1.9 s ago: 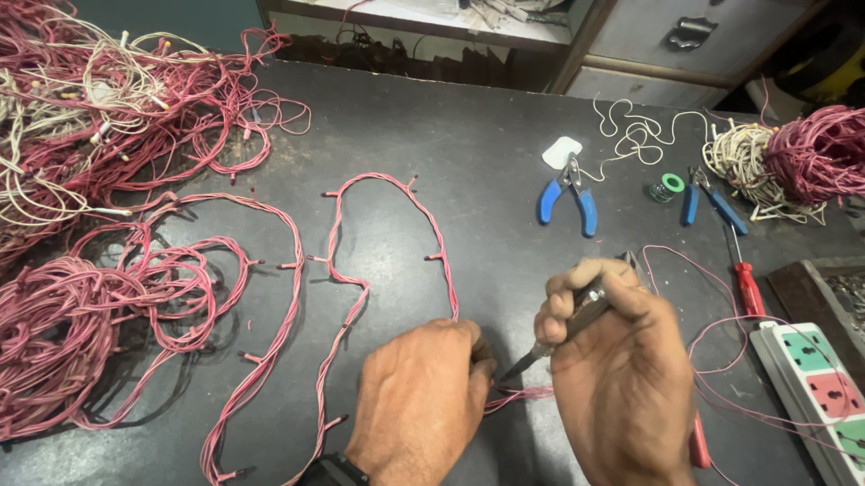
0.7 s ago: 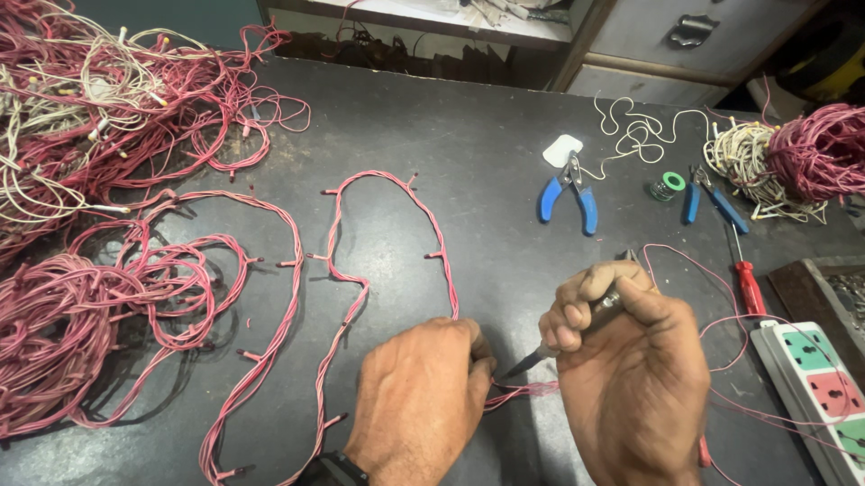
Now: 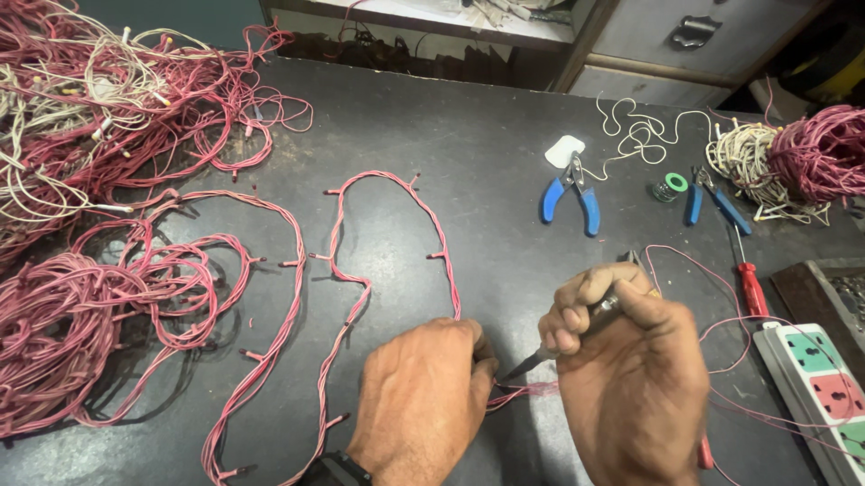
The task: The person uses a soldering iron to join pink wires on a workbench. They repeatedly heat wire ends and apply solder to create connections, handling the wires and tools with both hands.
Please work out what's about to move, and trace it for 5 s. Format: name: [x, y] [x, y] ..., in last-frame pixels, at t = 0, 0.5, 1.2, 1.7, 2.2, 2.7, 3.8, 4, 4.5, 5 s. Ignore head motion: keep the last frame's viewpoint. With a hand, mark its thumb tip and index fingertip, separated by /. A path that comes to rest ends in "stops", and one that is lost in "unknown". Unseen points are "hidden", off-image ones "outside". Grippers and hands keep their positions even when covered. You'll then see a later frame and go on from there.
pen-like tester tool with black tip: [574, 329] [575, 329] [563, 336] [569, 336] [570, 337] [569, 336] [564, 333] [565, 332] [578, 323] [648, 304]
left hand: [488, 368]/[473, 352] [489, 370]/[475, 354] [473, 371]/[475, 359] [482, 369]/[478, 358] [480, 373]/[478, 361] [476, 371]/[478, 361] [479, 372]/[476, 355] [482, 369]/[473, 352] [487, 364]/[471, 348] [486, 338]/[478, 325]
right hand: [640, 287]/[597, 298] [643, 286]/[602, 297] [625, 295]/[585, 309] [640, 298]/[593, 307] [637, 296]/[591, 309] [638, 297]/[590, 311] [623, 293]/[576, 293] [625, 290]/[577, 287] [681, 274]/[597, 271] [582, 282]/[579, 283]

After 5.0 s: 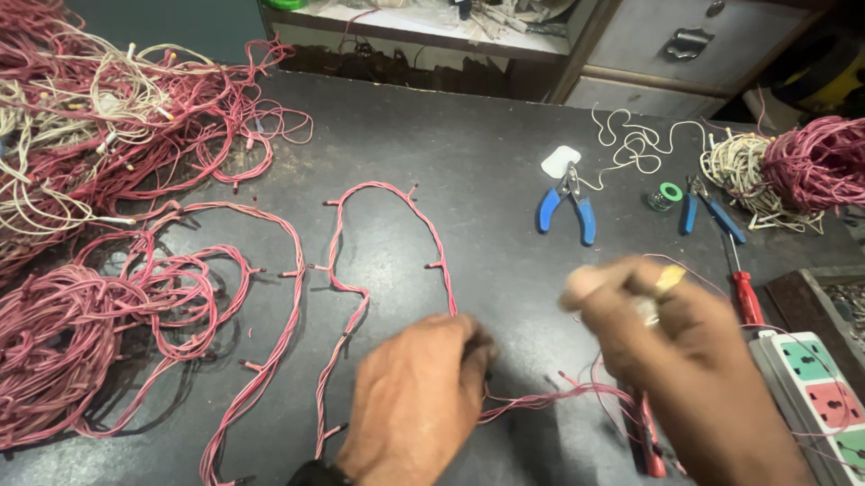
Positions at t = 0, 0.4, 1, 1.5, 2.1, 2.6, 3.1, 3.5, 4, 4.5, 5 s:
pen-like tester tool with black tip: [646, 317] [513, 383] [590, 374] [552, 329] [605, 348] [564, 351] [507, 372] [462, 419] [490, 390] [519, 361] [531, 354]
pink string-light wire: [364, 293] [455, 309] [367, 290] [355, 280] [377, 305] [472, 337] [488, 309] [509, 292] [519, 297] [435, 372] [418, 340]
left hand: [486, 351]/[478, 339] [418, 250]/[409, 245] [317, 236]/[300, 223] [353, 266]/[328, 229] [366, 289]/[332, 229] [430, 338]/[446, 314] [359, 295]/[344, 291] [344, 295]/[330, 285] [341, 337]/[354, 306] [347, 385]/[329, 381] [340, 322]/[335, 307]
right hand: [581, 295]/[577, 296] [466, 407]/[479, 365] [561, 399]/[559, 390] [519, 319]/[513, 292] [570, 366]/[581, 356] [515, 358]/[516, 341] [475, 372]/[477, 351] [427, 438]/[435, 408] [446, 448]/[446, 442] [478, 362]/[480, 338] [505, 357]/[504, 337]

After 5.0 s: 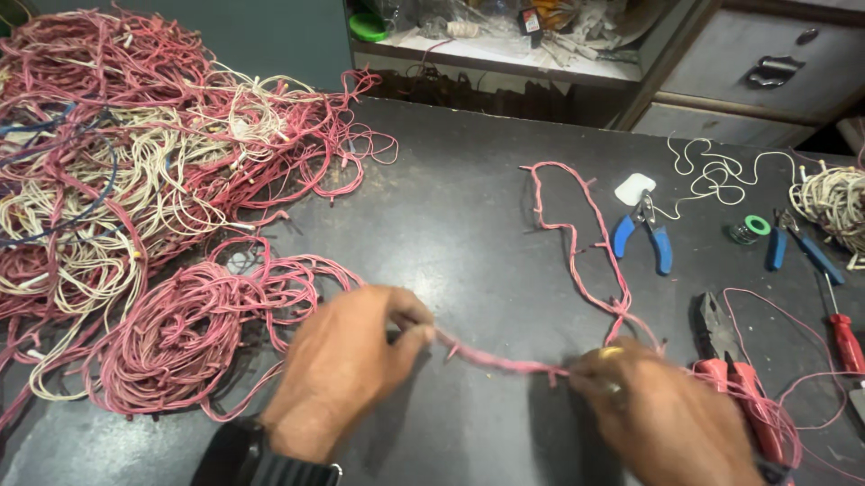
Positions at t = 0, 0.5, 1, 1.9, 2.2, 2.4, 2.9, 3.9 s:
pen-like tester tool with black tip: [610, 389] [568, 396] [582, 397] [600, 397] [582, 394] [568, 412] [573, 419] [664, 382]
pink string-light wire: [500, 362] [485, 371] [499, 389] [528, 389] [522, 386] [514, 391] [514, 394] [537, 401]
left hand: [436, 337]/[429, 323] [431, 343]/[437, 332] [479, 422]/[472, 379] [507, 383]/[506, 379] [506, 373]/[499, 372] [507, 370]/[499, 374] [505, 373]/[497, 372] [528, 384]/[518, 386]
right hand: [583, 389]/[581, 369] [538, 393]/[535, 366] [545, 393]/[549, 370] [564, 400]/[571, 387] [555, 402]/[551, 379] [540, 409]/[538, 390] [538, 414]/[537, 395] [789, 354]/[725, 382]

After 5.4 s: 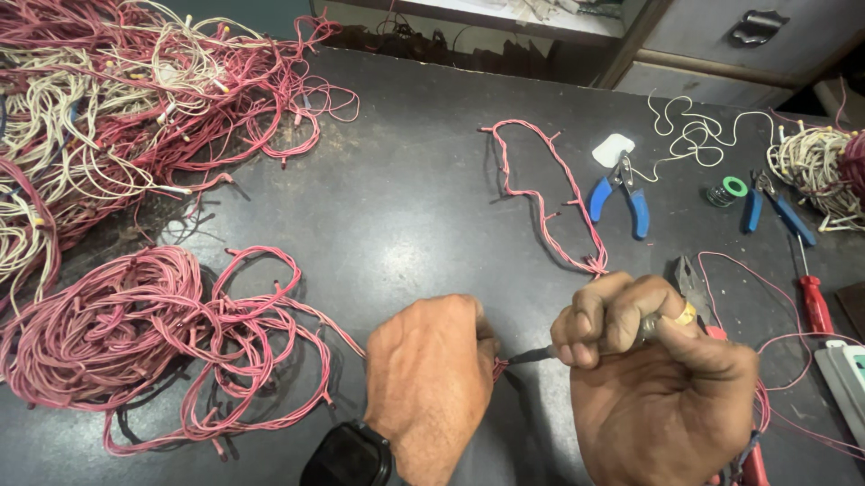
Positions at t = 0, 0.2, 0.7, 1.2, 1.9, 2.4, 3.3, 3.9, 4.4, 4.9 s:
pen-like tester tool with black tip: [595, 340] [593, 340] [593, 341] [594, 339] [573, 324] [560, 316] [563, 318] [571, 316] stops
right hand: [696, 331]/[628, 351] [693, 329]/[629, 350] [694, 327]/[624, 348] [690, 326]/[624, 348] [656, 293]/[587, 287] [632, 274]/[575, 261] [638, 274]/[583, 274] [650, 270]/[607, 272] [660, 271]/[615, 270] [658, 273]/[612, 272]

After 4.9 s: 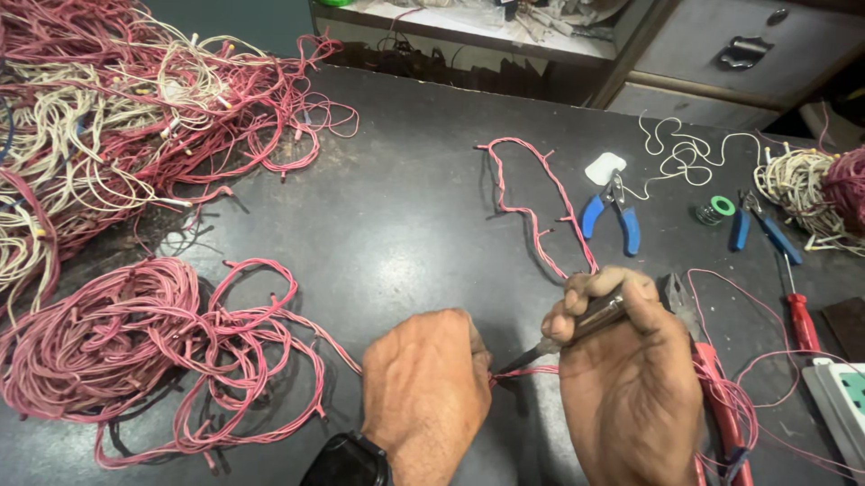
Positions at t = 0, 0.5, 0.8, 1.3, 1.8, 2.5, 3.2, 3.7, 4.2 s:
right hand: [646, 292]/[602, 291] [648, 300]/[596, 286] [654, 301]/[603, 302] [666, 303]/[617, 304] [661, 304]/[613, 304] [659, 303]/[611, 306] [645, 296]/[603, 301] [638, 297]/[595, 294] [642, 296]/[596, 296]

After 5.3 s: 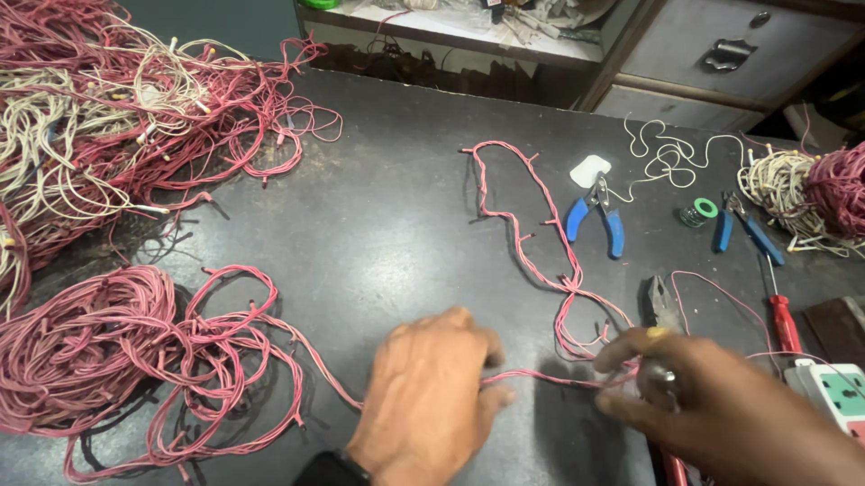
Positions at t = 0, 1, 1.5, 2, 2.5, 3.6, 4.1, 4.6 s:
pen-like tester tool with black tip: [657, 379] [561, 390] [556, 386] [550, 383] [544, 379] [505, 388] [523, 384] [526, 379]
pink string-light wire: [507, 375] [403, 389] [442, 371] [446, 356] [460, 372] [440, 376] [461, 392] [464, 395]
left hand: [512, 394]/[494, 365] [228, 379]/[219, 375] [379, 306]/[363, 291] [413, 398]/[421, 382] [427, 377]/[431, 372] [419, 384]/[423, 351] [440, 377]/[439, 375] [449, 378]/[432, 366]
right hand: [601, 402]/[607, 367] [513, 407]/[498, 349] [466, 422]/[446, 380] [481, 412]/[457, 378] [484, 401]/[494, 383] [467, 385]/[470, 374] [490, 385]/[502, 372] [487, 391]/[502, 372]

